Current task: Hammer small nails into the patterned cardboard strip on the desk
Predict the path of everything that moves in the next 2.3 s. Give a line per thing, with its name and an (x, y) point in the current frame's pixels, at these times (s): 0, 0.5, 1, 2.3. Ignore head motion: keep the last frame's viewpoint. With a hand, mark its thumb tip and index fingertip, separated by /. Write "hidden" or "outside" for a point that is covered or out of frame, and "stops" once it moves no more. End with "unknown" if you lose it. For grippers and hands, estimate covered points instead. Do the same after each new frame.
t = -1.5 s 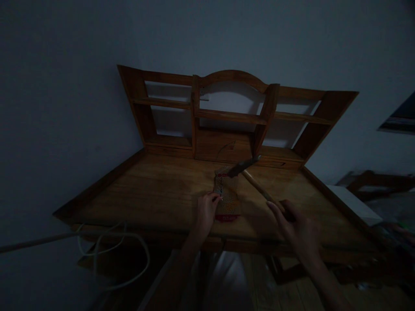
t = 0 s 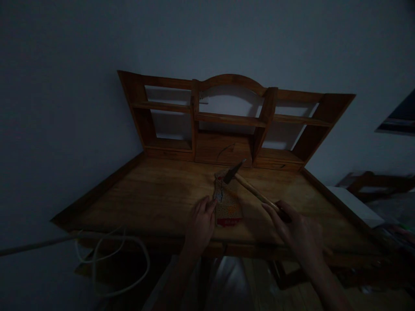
wooden-handled hammer: (255, 193) (258, 188) (249, 198) (341, 238)
patterned cardboard strip: (228, 200) (228, 200) (228, 200) (242, 195)
left hand: (211, 213)/(218, 200) (212, 213)/(218, 201) (212, 213)/(218, 201) (253, 220)/(238, 201)
right hand: (267, 209)/(275, 209) (271, 205)/(279, 205) (264, 212)/(272, 213) (343, 245)/(335, 258)

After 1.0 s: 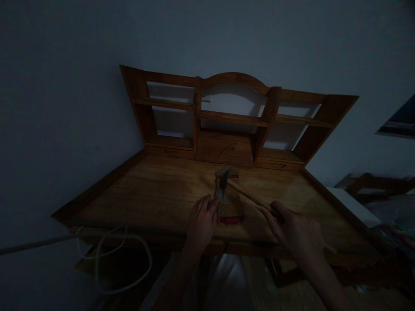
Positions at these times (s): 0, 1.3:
wooden-handled hammer: (252, 198) (341, 238)
patterned cardboard strip: (230, 198) (243, 195)
left hand: (213, 212)/(219, 200) (255, 219)/(239, 200)
right hand: (267, 211)/(274, 212) (343, 245)/(335, 257)

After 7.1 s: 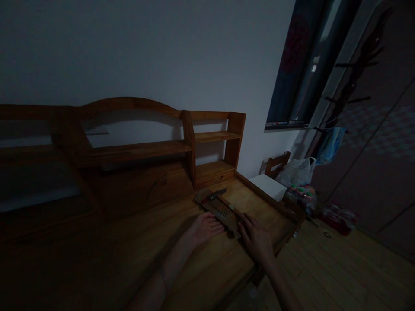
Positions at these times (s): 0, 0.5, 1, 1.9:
right hand: (243, 225)/(239, 213) (241, 225)/(239, 211) (227, 214)/(225, 207) (232, 213)/(230, 208)

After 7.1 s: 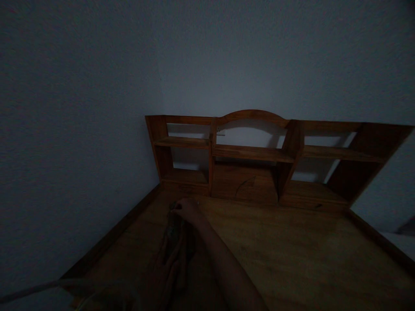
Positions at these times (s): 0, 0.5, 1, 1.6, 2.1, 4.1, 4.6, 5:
small metal nail: hidden hidden hidden hidden (195, 190) (201, 209) hidden hidden
right hand: (173, 212)/(175, 210) (174, 209)/(173, 209) (176, 199)/(176, 199) (175, 208)/(174, 208) (194, 190)/(194, 191) (198, 203)/(200, 201) (184, 211)/(180, 205) (173, 223)/(171, 222)

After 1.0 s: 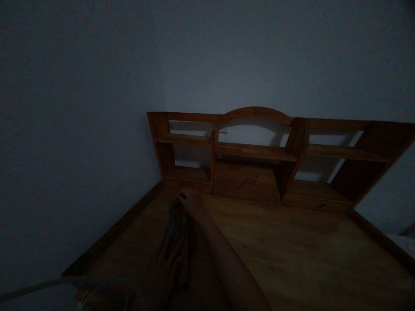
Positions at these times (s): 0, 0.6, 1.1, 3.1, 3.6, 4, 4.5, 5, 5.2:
small metal nail: hidden hidden (196, 187) (202, 206) hidden hidden hidden hidden hidden
right hand: (178, 196)/(178, 196) (177, 205)/(175, 205) (196, 187)/(195, 189) (200, 200)/(202, 199) (186, 208)/(181, 202) (175, 220)/(173, 219) (176, 207)/(174, 206) (198, 206)/(198, 207) (196, 202)/(195, 201)

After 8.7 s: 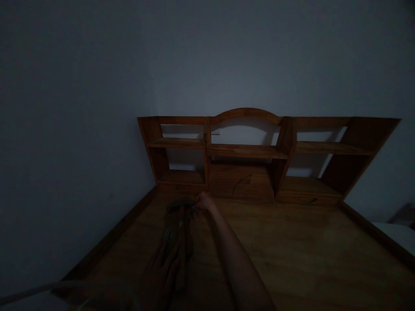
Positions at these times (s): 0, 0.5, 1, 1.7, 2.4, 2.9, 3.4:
right hand: (195, 210)/(196, 210) (178, 216)/(173, 213) (171, 235)/(168, 233) (166, 223)/(165, 222) (193, 203)/(194, 203) (172, 238)/(163, 237) (167, 236)/(167, 232)

